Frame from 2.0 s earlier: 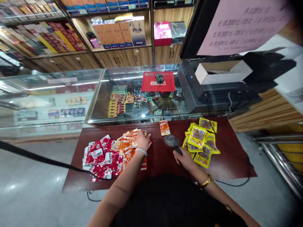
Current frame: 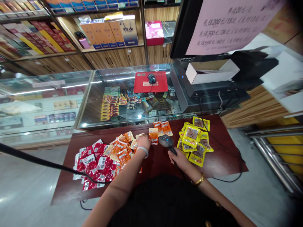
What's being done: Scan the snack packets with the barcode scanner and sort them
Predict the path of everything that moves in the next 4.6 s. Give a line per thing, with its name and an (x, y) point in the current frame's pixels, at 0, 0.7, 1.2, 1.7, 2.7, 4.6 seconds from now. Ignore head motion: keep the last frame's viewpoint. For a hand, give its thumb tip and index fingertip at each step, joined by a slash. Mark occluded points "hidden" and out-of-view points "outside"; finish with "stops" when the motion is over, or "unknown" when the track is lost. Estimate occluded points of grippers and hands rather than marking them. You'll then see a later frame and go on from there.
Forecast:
orange snack packet: (153, 135) (160, 137) (175, 136) (175, 136) (175, 136) hidden
orange snack packet: hidden (141, 141) (141, 141) (149, 139) (170, 138) hidden
orange snack packet: hidden hidden hidden hidden (140, 147) (165, 134)
left hand: (151, 141)/(147, 139) (158, 143)/(156, 142) (144, 144)/(135, 140) (148, 142)/(146, 142) (142, 153)/(135, 147) (154, 140)/(152, 137)
right hand: (168, 151)/(171, 154) (170, 151)/(171, 153) (170, 151)/(172, 154) (170, 155)/(172, 157) (170, 154)/(172, 157) (168, 158)/(169, 157)

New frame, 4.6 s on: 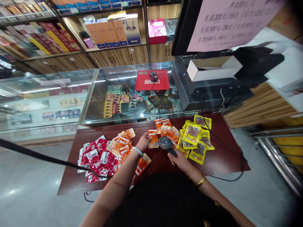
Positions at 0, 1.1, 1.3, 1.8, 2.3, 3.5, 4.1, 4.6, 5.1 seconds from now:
handheld barcode scanner: (166, 144) (164, 147) (165, 146) (167, 146) (164, 145) (162, 151) (157, 151) (154, 154) (155, 153)
orange snack packet: (153, 139) (163, 132) (163, 132) hidden hidden hidden hidden hidden hidden
orange snack packet: (144, 162) (145, 162) (150, 156) (162, 139) hidden hidden hidden hidden hidden
orange snack packet: hidden hidden hidden hidden hidden (148, 139) (157, 133) (157, 133) hidden
orange snack packet: hidden hidden hidden hidden hidden hidden hidden (140, 142) (159, 142)
left hand: (154, 136)/(153, 134) (142, 163)/(141, 159) (148, 155)/(146, 153) (159, 142)/(157, 141) (136, 152)/(125, 148) (150, 140)/(150, 142) (126, 147)/(118, 143) (140, 141)/(138, 143) (149, 139)/(149, 141)
right hand: (167, 153)/(169, 153) (166, 156)/(167, 156) (166, 155)/(169, 156) (170, 156)/(169, 155) (167, 154)/(168, 156) (165, 161)/(165, 159) (160, 160)/(162, 160) (158, 164)/(158, 159) (159, 164)/(159, 161)

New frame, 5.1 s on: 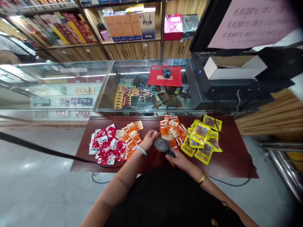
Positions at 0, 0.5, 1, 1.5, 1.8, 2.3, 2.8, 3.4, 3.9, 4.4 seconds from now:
handheld barcode scanner: (162, 146) (156, 149) (155, 150) (161, 146) (163, 143) (160, 144) (159, 145) (159, 146) (162, 143) (165, 140)
orange snack packet: hidden (132, 157) (133, 160) (144, 139) (154, 130) (159, 133) (159, 133) (159, 133) (159, 133) hidden
orange snack packet: hidden hidden hidden hidden hidden hidden hidden (129, 141) (128, 134) (157, 135)
left hand: (157, 133)/(156, 134) (133, 157)/(122, 157) (135, 162)/(127, 161) (146, 144)/(145, 142) (156, 135)/(155, 134) (133, 145)/(123, 147) (137, 151)/(130, 153) (134, 144)/(125, 143) (131, 138)/(124, 138) (153, 140)/(152, 136)
right hand: (166, 156)/(165, 153) (159, 159)/(160, 156) (158, 159)/(159, 155) (164, 156)/(164, 153) (165, 153)/(166, 151) (162, 153)/(163, 152) stops

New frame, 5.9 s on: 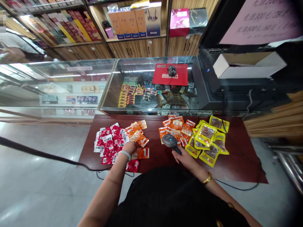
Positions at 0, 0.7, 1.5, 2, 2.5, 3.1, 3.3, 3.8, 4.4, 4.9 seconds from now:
handheld barcode scanner: (170, 142) (169, 144) (167, 144) (168, 144) (167, 145) (170, 141) (165, 141) (151, 143) (160, 145) (162, 144)
orange snack packet: (142, 153) (167, 133) hidden hidden hidden hidden hidden hidden hidden hidden
orange snack packet: hidden hidden (144, 141) (150, 161) (151, 140) (162, 133) hidden hidden hidden hidden
orange snack packet: hidden hidden hidden hidden hidden hidden hidden (134, 136) (150, 131) hidden
left hand: (138, 149)/(139, 149) (161, 130)/(163, 130) (143, 139)/(138, 132) (149, 155)/(145, 147) (148, 142)/(146, 141) (161, 136)/(160, 134) (149, 133)/(146, 131) (136, 139)/(131, 139) (152, 133)/(150, 133) (142, 129)/(134, 129)
right hand: (172, 152)/(174, 153) (172, 154)/(170, 150) (169, 153)/(169, 151) (170, 154)/(170, 152) (170, 155)/(169, 151) (171, 151)/(171, 149) (167, 150)/(167, 148) (154, 151)/(154, 148) (162, 154)/(162, 149) (164, 153)/(164, 149)

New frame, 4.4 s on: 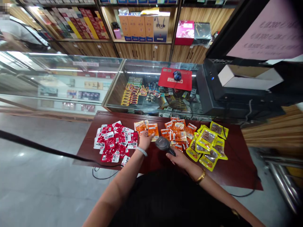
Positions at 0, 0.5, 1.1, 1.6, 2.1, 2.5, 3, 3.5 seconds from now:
handheld barcode scanner: (163, 145) (165, 144) (172, 135) (172, 134) (174, 136) (181, 140) (173, 149) (156, 160)
orange snack packet: hidden (142, 131) (161, 131) hidden hidden hidden hidden hidden
orange snack packet: (144, 125) (144, 125) (144, 125) (144, 121) (160, 128) (172, 133) hidden hidden
left hand: (156, 133)/(153, 133) (145, 129)/(136, 128) (160, 135)/(157, 133) (152, 124)/(147, 121) (160, 134)/(157, 132) (174, 143)/(171, 138) (144, 153)/(141, 147) (134, 171)/(130, 156)
right hand: (166, 154)/(165, 149) (168, 153)/(167, 150) (172, 143)/(171, 140) (173, 143)/(171, 142) (175, 145)/(173, 143) (181, 149)/(180, 148) (174, 160)/(174, 159) (158, 171)/(158, 164)

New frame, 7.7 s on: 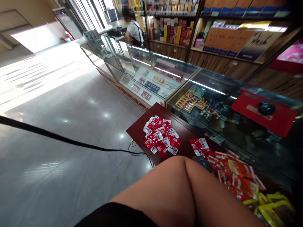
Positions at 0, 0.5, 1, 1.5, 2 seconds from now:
handheld barcode scanner: hidden hidden (201, 165) (203, 167) (210, 164)
red and white snack packet: hidden hidden hidden (181, 144) (194, 153)

